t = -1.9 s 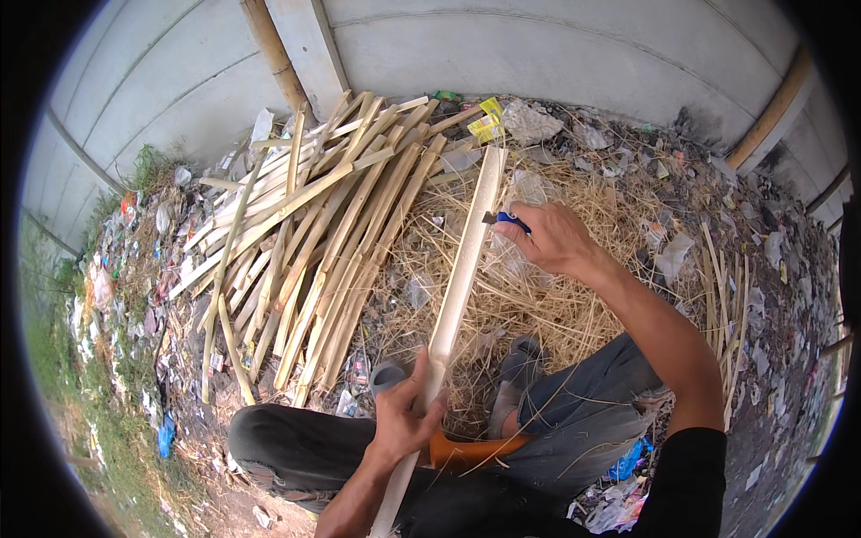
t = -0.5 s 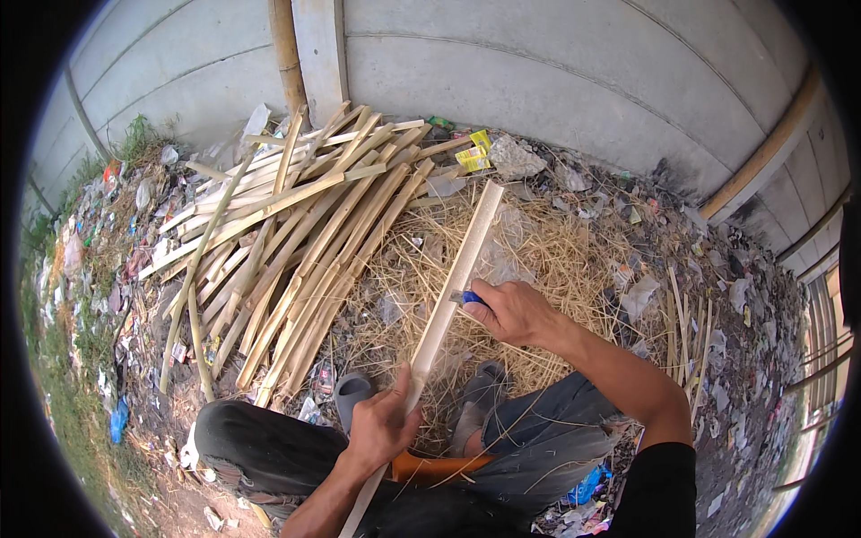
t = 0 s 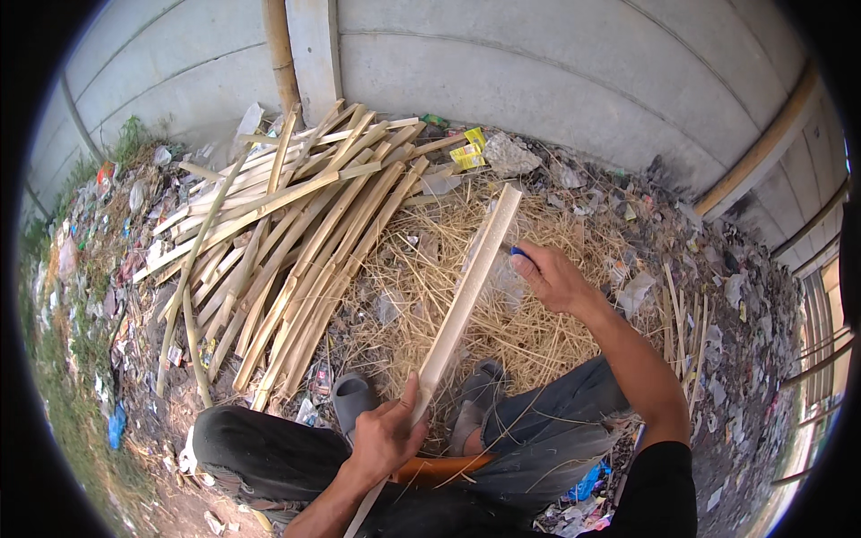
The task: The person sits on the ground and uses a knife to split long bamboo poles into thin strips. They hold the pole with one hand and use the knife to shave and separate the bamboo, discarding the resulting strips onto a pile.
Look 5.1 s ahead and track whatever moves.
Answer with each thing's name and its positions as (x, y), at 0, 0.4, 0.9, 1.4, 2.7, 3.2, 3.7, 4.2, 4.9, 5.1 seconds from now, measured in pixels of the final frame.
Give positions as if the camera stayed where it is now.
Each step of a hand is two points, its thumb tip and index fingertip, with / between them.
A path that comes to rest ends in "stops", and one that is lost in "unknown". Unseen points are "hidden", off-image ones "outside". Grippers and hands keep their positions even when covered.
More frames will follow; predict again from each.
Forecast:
long split bamboo strip: (441, 355) (423, 353) (445, 356) (434, 349) (421, 344) (427, 338) (409, 336) (412, 334) (417, 352) (408, 359)
blue utility knife: (519, 254) (484, 264) (572, 200) (497, 270) (458, 322) (660, 252) (668, 445) (667, 448) (455, 342) (434, 351)
left hand: (421, 423)/(411, 373) (411, 414)/(401, 367) (423, 431)/(413, 382) (416, 426)/(404, 380) (406, 419)/(409, 376) (402, 427)/(412, 380) (386, 425)/(406, 379) (385, 423)/(405, 377) (401, 417)/(416, 376) (401, 414)/(415, 375)
right hand: (518, 253)/(524, 256) (477, 270)/(493, 269) (563, 203)/(558, 214) (486, 282)/(495, 279) (459, 310)/(476, 307) (707, 253)/(668, 263) (727, 491)/(702, 463) (725, 494)/(695, 479) (448, 348)/(462, 344) (427, 362)/(445, 349)

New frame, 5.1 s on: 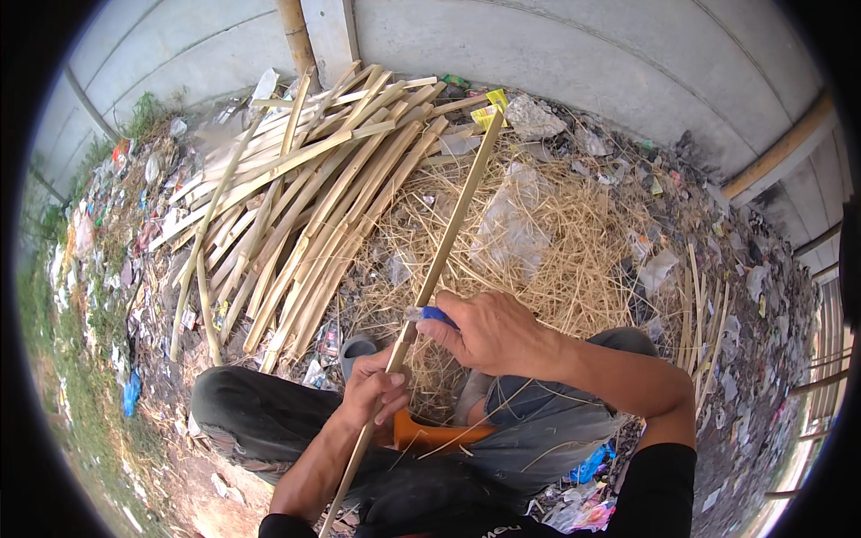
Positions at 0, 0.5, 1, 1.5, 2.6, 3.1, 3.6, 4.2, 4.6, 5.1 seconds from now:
long split bamboo strip: (410, 323) (438, 339) (447, 327) (439, 322) (413, 319) (409, 321) (408, 316) (404, 317) (408, 323) (405, 316)
blue utility knife: (436, 316) (557, 151) (561, 184) (516, 230) (424, 328) (434, 327) (430, 328) (454, 274) (436, 314) (443, 292)
left hand: (399, 380)/(417, 340) (411, 402)/(428, 356) (416, 399)/(432, 353) (413, 393)/(426, 347) (403, 376)/(415, 333) (404, 369)/(408, 324) (406, 365)/(402, 320) stops
right hand: (426, 328)/(448, 314) (545, 156)/(545, 179) (562, 181)/(568, 192) (516, 217)/(534, 241) (427, 312)/(450, 320) (412, 336)/(445, 346) (409, 345)/(439, 335) (444, 282)/(461, 283) (434, 290)/(456, 301) (424, 302)/(450, 307)

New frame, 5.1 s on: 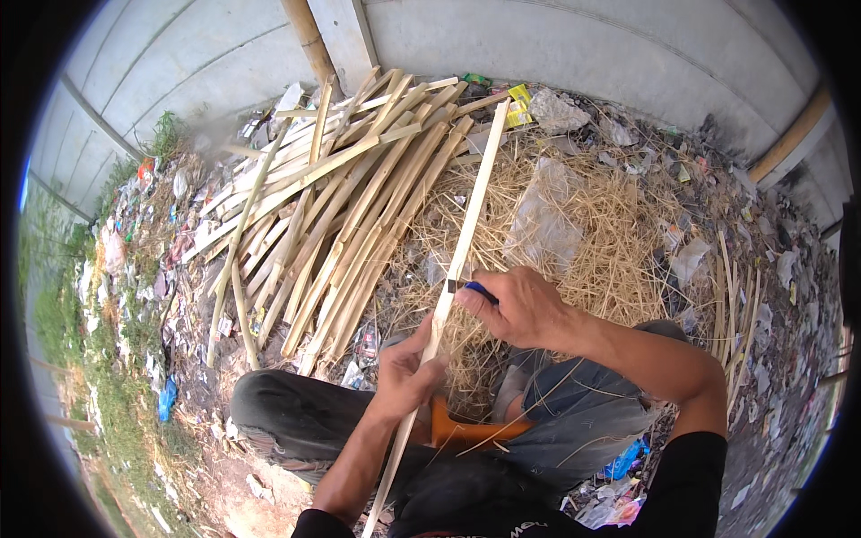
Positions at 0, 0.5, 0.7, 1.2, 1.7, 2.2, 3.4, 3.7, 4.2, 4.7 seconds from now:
blue utility knife: (478, 291) (472, 333) (502, 243) (509, 224) (468, 307) hidden (475, 273) (468, 305) (469, 304) (472, 319)
left hand: (445, 359)/(437, 315) (449, 360)/(437, 322) (449, 360)/(434, 320) (452, 366)/(432, 324) (444, 357)/(425, 318) (440, 354)/(421, 316) (445, 354)/(424, 319) (444, 353)/(420, 314) (448, 355)/(423, 314) (452, 361)/(431, 319)
right hand: (459, 301)/(485, 304) (454, 336)/(498, 343) (488, 249)/(514, 262) (495, 240)/(511, 256) (452, 322)/(476, 319) (471, 364)/(520, 359) (461, 286)/(485, 296) (449, 312)/(481, 319) (448, 318)/(488, 314) (453, 330)/(503, 341)

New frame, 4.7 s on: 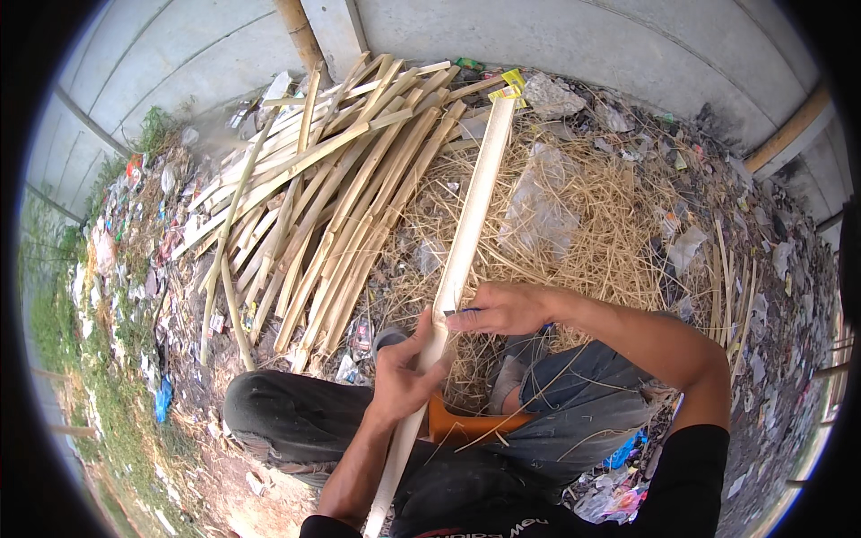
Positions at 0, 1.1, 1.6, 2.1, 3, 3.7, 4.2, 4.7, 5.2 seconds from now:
long split bamboo strip: (444, 312) (439, 314) (437, 307) (446, 303) (445, 308) (456, 312) (440, 294) (93, 398) (391, 310)
blue utility knife: (468, 313) (482, 254) (482, 257) (481, 260) (502, 248) (534, 205) (619, 132) (546, 214) (523, 288)
left hand: (448, 357)/(425, 314) (442, 354)/(417, 310) (440, 353)/(414, 308) (449, 361)/(428, 316) (443, 368)/(433, 325) (449, 374)/(433, 326) (419, 388)/(398, 334) unknown
right hand: (449, 325)/(501, 335) (469, 257)/(492, 274) (444, 335)/(487, 337) (455, 280)/(492, 284) (499, 245)/(518, 240) (511, 224)/(522, 219) (609, 123)/(603, 147) (513, 229)/(542, 232) (494, 234)/(479, 262)

